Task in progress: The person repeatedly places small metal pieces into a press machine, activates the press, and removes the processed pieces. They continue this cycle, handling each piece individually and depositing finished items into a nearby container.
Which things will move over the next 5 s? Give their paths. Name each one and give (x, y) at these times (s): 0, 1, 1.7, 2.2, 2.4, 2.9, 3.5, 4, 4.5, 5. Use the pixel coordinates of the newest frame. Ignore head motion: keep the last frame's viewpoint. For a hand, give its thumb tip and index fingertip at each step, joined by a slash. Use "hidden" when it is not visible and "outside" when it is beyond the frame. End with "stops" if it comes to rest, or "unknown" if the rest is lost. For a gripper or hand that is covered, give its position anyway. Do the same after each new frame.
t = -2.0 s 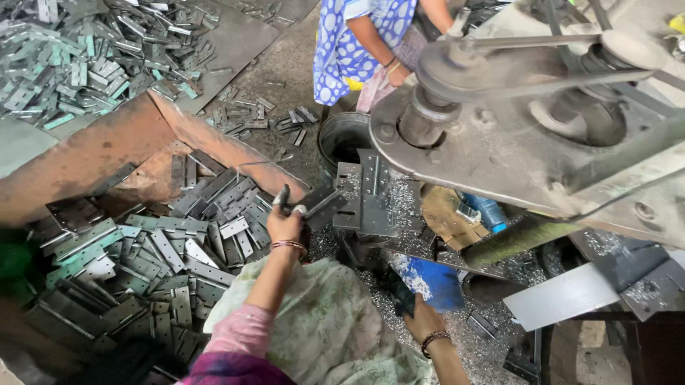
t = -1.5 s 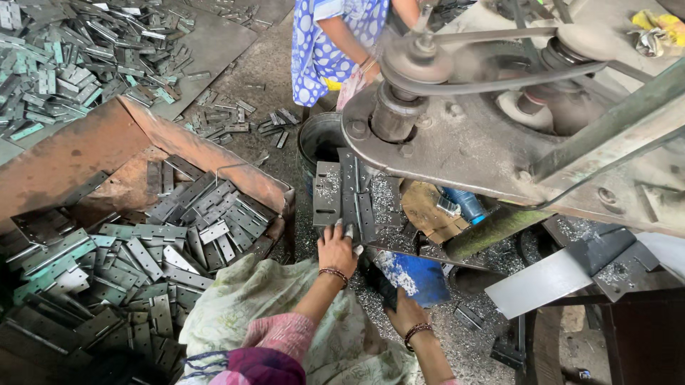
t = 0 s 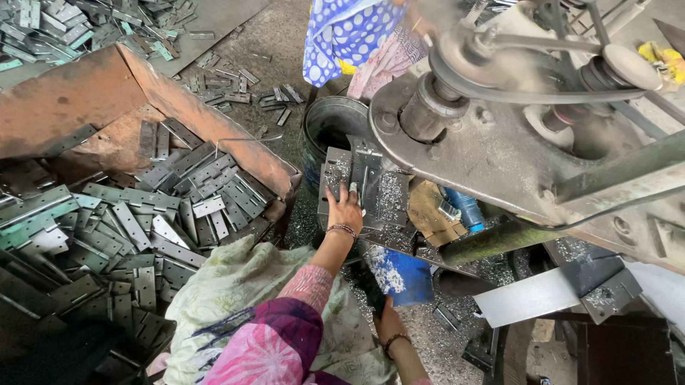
steel hinge: (364, 184) (364, 180) (366, 184) (369, 173) (369, 175) (371, 174) (373, 167) (368, 168) (361, 212) (369, 205)
left hand: (358, 210)/(352, 203) (364, 218)/(358, 212) (357, 225)/(354, 211) (359, 210)/(357, 198) (359, 214)/(357, 200) (357, 214)/(355, 202) (357, 198)/(357, 184) (354, 202)/(353, 190) (347, 245)/(346, 236) (348, 214)/(344, 209)
right hand: (376, 315)/(391, 294) (383, 311)/(396, 292) (374, 313)/(390, 288) (377, 314)/(391, 292) (380, 313)/(392, 292) (371, 318)/(386, 294) (374, 320)/(388, 299) (384, 318)/(397, 301) (384, 307)/(395, 291) (390, 261)/(398, 249)

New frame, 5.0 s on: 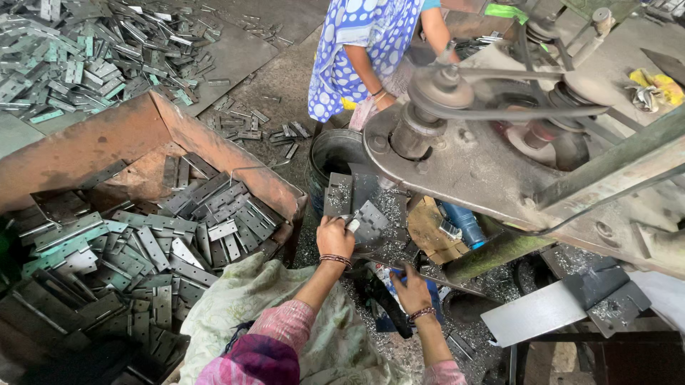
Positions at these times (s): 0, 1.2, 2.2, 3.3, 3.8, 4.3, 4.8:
steel hinge: (369, 221) (363, 216) (363, 200) (367, 188) stops
steel hinge: (223, 230) (223, 230) (223, 230) (223, 230) (223, 230) (220, 214) (229, 216)
black press lever handle: (387, 302) (379, 296) (375, 307) (385, 299) (379, 304) (394, 301) (404, 309)
left hand: (350, 230)/(346, 225) (357, 243)/(355, 232) (359, 237)/(354, 226) (363, 219)/(361, 209) (361, 215)/(358, 205) (236, 229)/(239, 222) (248, 232)/(249, 229)
right hand: (393, 275)/(400, 263) (388, 328)/(401, 298) (377, 328)/(391, 307) (394, 329)/(405, 307) (383, 329)/(398, 304) (397, 328)/(408, 302) (403, 322)/(415, 287)

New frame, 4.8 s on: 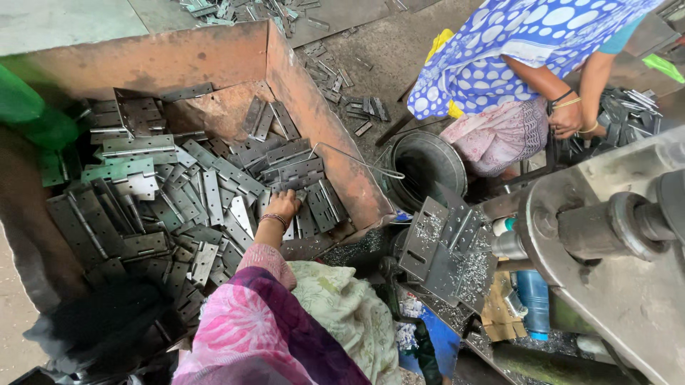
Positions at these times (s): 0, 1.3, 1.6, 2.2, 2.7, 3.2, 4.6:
steel hinge: (460, 229) (460, 229) (460, 229) (465, 215) (470, 217) (467, 209) hidden
steel hinge: (287, 188) (383, 236) (442, 257) (452, 265) (455, 269) (455, 254) (460, 240)
black press lever handle: (426, 353) (412, 338) (411, 340) (412, 338) (412, 332) (396, 336) (403, 340)
left hand: (293, 205)/(295, 202) (359, 216)/(355, 195) (405, 252)/(405, 235) (411, 272)/(410, 258) (418, 276)/(420, 260) (422, 276)/(415, 262) (423, 259)/(420, 247)
right hand: (423, 370)/(448, 338) (407, 372)/(426, 354) (407, 370)/(422, 356) (407, 368)/(421, 354) (412, 365)/(429, 350) (392, 363)/(415, 342) (401, 368)/(421, 350)

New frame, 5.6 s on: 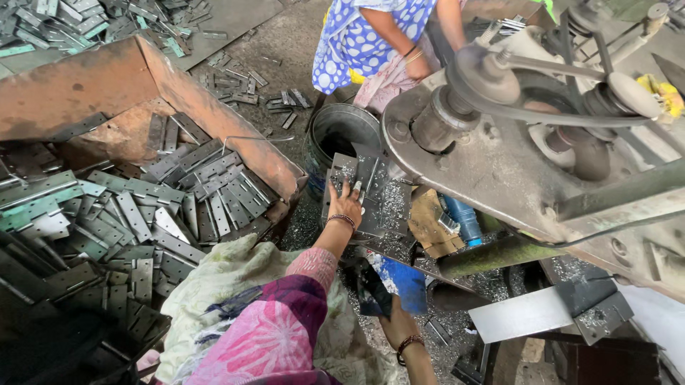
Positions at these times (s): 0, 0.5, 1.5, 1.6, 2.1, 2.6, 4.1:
steel hinge: (370, 179) (374, 173) (369, 227) (369, 221) (388, 215) (365, 215) (365, 193)
black press lever handle: (376, 289) (367, 298) (373, 284) (372, 282) (376, 292) (362, 282) (372, 287)
left hand: (356, 210)/(356, 201) (360, 200)/(360, 192) (359, 239)/(359, 231) (358, 230)/(358, 223) (346, 205)/(346, 197) (353, 240)/(355, 221) (361, 220)/(355, 211)
right hand: (383, 319)/(396, 300) (368, 321)/(381, 299) (378, 301)/(388, 286) (385, 283)/(394, 269) (411, 236)/(419, 229) (371, 274)/(378, 249) (379, 320)/(392, 304)

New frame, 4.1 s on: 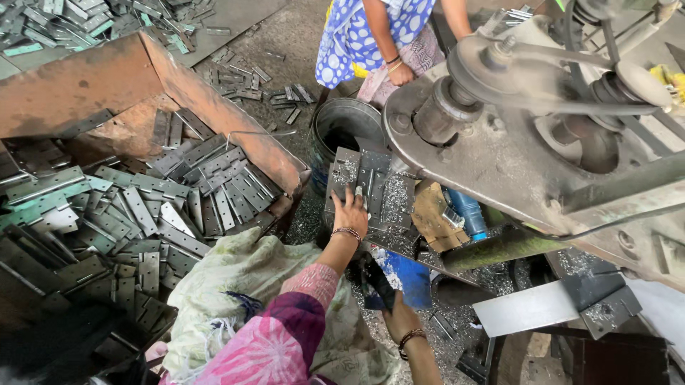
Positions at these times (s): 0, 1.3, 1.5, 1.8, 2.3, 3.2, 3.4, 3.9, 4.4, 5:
steel hinge: (370, 188) (377, 170) (380, 166) stops
steel hinge: (222, 211) (222, 211) (222, 211) (222, 211) (222, 211) (233, 189) (227, 188) (223, 188) (219, 185) (225, 187)
black press lever handle: (378, 282) (382, 283) (375, 292) (375, 291) (390, 286) (399, 293) (399, 293) (398, 292) (392, 290) (389, 292)
left hand: (366, 215)/(360, 206) (366, 205)/(364, 194) (367, 199)/(366, 187) (372, 198)/(370, 185) (252, 193)/(241, 180) (263, 208)/(261, 203) (256, 209)/(250, 201) (242, 208)/(232, 201) (238, 205)/(235, 199) (237, 205)/(232, 199)
right hand: (385, 315)/(398, 299) (389, 311)/(401, 298) (377, 313)/(392, 297) (377, 316)/(393, 296) (391, 313)/(404, 298) (395, 318)/(411, 291) (395, 317)/(411, 290) (394, 317)/(410, 293) (392, 317)/(406, 296) (389, 316)/(404, 296)

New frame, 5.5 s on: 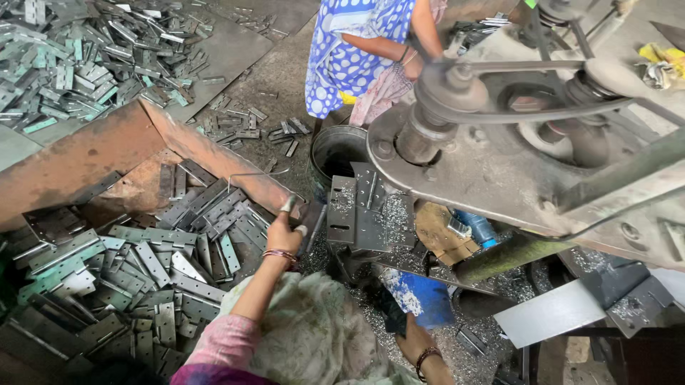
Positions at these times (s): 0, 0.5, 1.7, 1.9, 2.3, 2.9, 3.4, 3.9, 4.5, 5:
steel hinge: (371, 190) (371, 190) (368, 177) (371, 174) hidden hidden hidden hidden hidden hidden
steel hinge: (311, 226) (378, 230) (363, 215) (368, 219) (365, 206) (368, 203) (368, 188) (372, 219) (380, 253) (394, 236)
left hand: (304, 225)/(290, 206) (364, 251)/(358, 241) (365, 235)/(360, 228) (367, 240)/(364, 227) (366, 240)/(366, 224) (367, 233)/(366, 218) (363, 219)/(363, 207) (362, 248)/(359, 234) (366, 250)/(365, 243) (352, 227)/(348, 216)
right hand: (400, 339)/(409, 323) (398, 333)/(410, 317) (396, 336)/(408, 318) (389, 341)/(405, 318) (405, 332)/(417, 314) (398, 342)/(410, 323) (386, 342)/(401, 321) (401, 333)/(411, 316) (400, 309)/(410, 288) (418, 255)/(425, 241)

